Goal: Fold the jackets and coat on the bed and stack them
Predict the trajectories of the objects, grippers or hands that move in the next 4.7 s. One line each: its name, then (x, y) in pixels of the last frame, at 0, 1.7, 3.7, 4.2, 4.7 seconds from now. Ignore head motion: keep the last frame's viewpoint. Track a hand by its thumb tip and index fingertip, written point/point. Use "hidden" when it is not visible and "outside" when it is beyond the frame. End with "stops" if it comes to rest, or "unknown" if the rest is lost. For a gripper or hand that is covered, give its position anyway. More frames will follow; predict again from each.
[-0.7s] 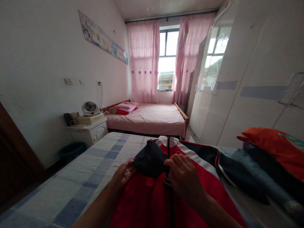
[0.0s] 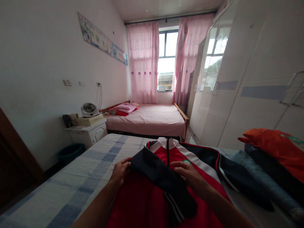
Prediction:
red and navy track jacket: (169, 187) (174, 197) (178, 183) (176, 183) (178, 181)
left hand: (131, 164)/(133, 158) (133, 173)/(135, 174) (149, 141)/(145, 141) (157, 141)/(155, 139) (171, 195)/(173, 181)
right hand: (176, 170)/(171, 167) outside/(168, 222) unknown

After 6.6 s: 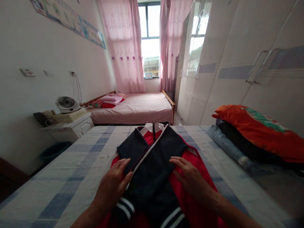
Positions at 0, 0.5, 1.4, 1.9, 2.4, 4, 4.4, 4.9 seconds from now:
red and navy track jacket: (154, 177) (154, 177) (150, 151) (154, 188) (156, 195) (158, 186) (172, 188) (188, 184)
left hand: (132, 175)/(132, 161) (135, 143)/(136, 140) (131, 133)/(132, 129) (117, 200)/(130, 193) (119, 199)/(129, 191) (117, 182)/(121, 175) (151, 168)/(152, 154) (218, 222)/(216, 199)
right hand: (176, 171)/(168, 162) (175, 140)/(173, 136) (177, 128)/(176, 127) (196, 196)/(188, 190) (199, 195)/(186, 188) (151, 187)/(152, 167) (164, 218)/(154, 194) unknown

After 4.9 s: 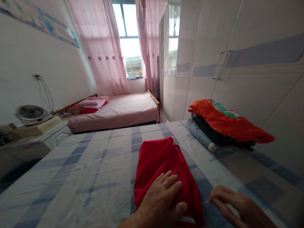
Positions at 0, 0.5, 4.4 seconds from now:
red and navy track jacket: (164, 177) (161, 172) (224, 70)
left hand: (187, 204)/(186, 185) (150, 191)/(149, 169) unknown

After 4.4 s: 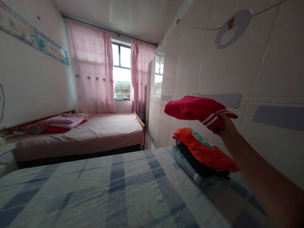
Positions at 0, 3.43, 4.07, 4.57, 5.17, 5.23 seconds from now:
red and navy track jacket: (197, 111) hidden (204, 148) (189, 149) (118, 175) (107, 183)
orange garment with green print: (204, 149) (204, 149) (204, 149) (215, 159) (156, 181) (156, 181)
teal jacket with white stripe: hidden hidden hidden hidden (183, 161) (176, 163)
black jacket with red marks: (197, 165) (197, 165) (197, 165) (206, 163) (218, 162) (218, 165)

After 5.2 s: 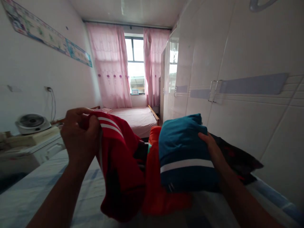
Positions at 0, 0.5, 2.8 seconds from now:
red and navy track jacket: (119, 165) (76, 220) (76, 220)
teal jacket with white stripe: (185, 155) (132, 209) (34, 190)
black jacket with red marks: (235, 161) (208, 178) (179, 169)
left hand: (91, 118)/(94, 114) (127, 178)/(130, 170) (41, 184)/(46, 181)
right hand: (199, 134)/(194, 129) (143, 151)/(139, 152) (169, 194)/(165, 189)

